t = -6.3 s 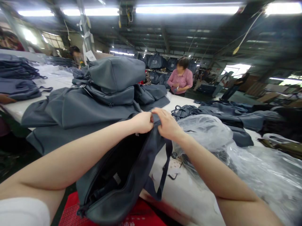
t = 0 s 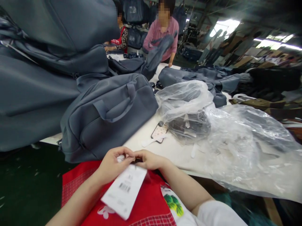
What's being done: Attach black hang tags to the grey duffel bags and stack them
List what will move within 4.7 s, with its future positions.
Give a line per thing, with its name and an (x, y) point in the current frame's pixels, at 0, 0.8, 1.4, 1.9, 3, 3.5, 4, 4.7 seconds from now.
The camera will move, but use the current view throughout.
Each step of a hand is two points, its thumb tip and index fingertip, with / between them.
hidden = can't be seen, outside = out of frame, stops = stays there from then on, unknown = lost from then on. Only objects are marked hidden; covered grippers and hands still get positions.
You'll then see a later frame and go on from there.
black and white hang tags: (125, 188) (134, 177) (131, 166) (136, 163) (134, 160) (132, 154) (131, 159) (126, 168)
small white cloth: (120, 159) (118, 171) (120, 159) hidden (118, 168) hidden hidden hidden
left hand: (133, 156)/(133, 156) (126, 184)/(134, 165) (129, 168)/(131, 161) (138, 159)/(138, 158) (134, 154)/(138, 151) (130, 149)/(127, 149) (136, 151)/(134, 149) (133, 166)/(138, 160)
right hand: (134, 168)/(127, 164) (138, 145)/(136, 145) (139, 134)/(136, 133) (139, 132)/(136, 131) (142, 150)/(132, 146) (138, 151)/(136, 147) (132, 161)/(134, 160) (133, 156)/(129, 156)

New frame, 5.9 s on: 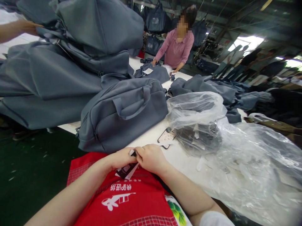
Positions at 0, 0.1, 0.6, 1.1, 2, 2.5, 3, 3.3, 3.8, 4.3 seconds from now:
grey duffel bag: (123, 114) (123, 114) (123, 114) (123, 114) (121, 117) (123, 122) (127, 119) (128, 118) (129, 119) (126, 120)
black and white hang tags: (127, 168) (128, 169) (123, 164) (97, 160) (94, 94) (98, 101) (102, 107) (114, 113) (126, 113) (128, 110)
small white cloth: hidden hidden hidden hidden hidden hidden hidden hidden (102, 123) (99, 105)
left hand: (140, 161)/(142, 159) (140, 160)/(141, 159) (132, 162)/(139, 145) (103, 140)/(110, 142) (107, 84)/(107, 87) (123, 96)/(117, 92) (118, 92)/(114, 97) (114, 95)/(115, 99) (118, 99)/(119, 106) (109, 87)/(109, 96)
right hand: (136, 154)/(138, 153) (138, 152)/(139, 153) (154, 131)/(148, 126) (114, 136)/(112, 134) (110, 82)/(112, 88) (121, 94)/(126, 100) (142, 95)/(136, 100) (134, 122)/(121, 106) (135, 114)/(126, 113) (129, 109)/(132, 107)

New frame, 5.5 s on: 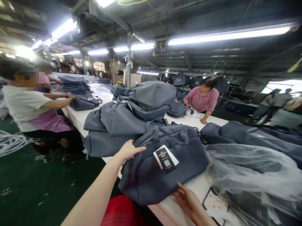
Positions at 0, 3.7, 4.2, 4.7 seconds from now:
grey duffel bag: (250, 138) (287, 139) (265, 142) (239, 146)
left hand: (144, 149)/(132, 140) (169, 186)/(162, 168) (189, 191)/(182, 171) (181, 161)/(174, 148)
right hand: (175, 182)/(176, 187) outside unknown

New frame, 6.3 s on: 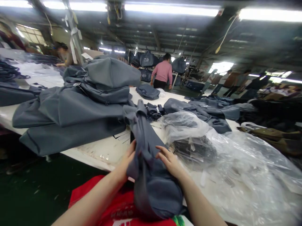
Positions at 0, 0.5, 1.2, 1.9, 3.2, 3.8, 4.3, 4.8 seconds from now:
grey duffel bag: (151, 166) (167, 148) (168, 136) (132, 132) (134, 129) (132, 131) (135, 135) (133, 134)
small white cloth: (169, 150) (191, 135) hidden hidden hidden hidden hidden hidden
left hand: (143, 147)/(141, 136) (175, 159)/(171, 142) (163, 148)/(155, 123) (115, 114)/(117, 111) (126, 108)/(126, 103) (126, 101)/(134, 110) (131, 118)/(130, 115) unknown
right hand: (161, 152)/(157, 147) (191, 126)/(176, 126) (181, 75)/(177, 74) (150, 87)/(152, 95) (100, 162)/(101, 162) (108, 150)/(109, 150) (150, 98)/(150, 101) (171, 107)/(173, 108)

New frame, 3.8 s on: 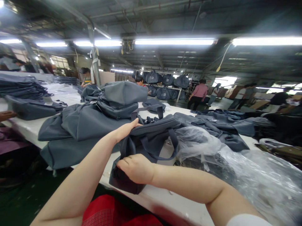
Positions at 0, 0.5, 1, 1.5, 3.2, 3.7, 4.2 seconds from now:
grey duffel bag: (144, 148) (145, 152) (142, 151) (143, 158) (153, 162) (153, 158) (149, 162)
small white cloth: hidden hidden hidden hidden hidden (158, 150) (154, 170)
left hand: (139, 119)/(145, 127) (142, 135)/(141, 132) unknown
right hand: (121, 167)/(121, 167) (160, 116)/(160, 118) (179, 123)/(181, 124) (164, 139)/(154, 134) (147, 152)/(147, 153) (162, 151)/(156, 154) (145, 177)/(159, 178)

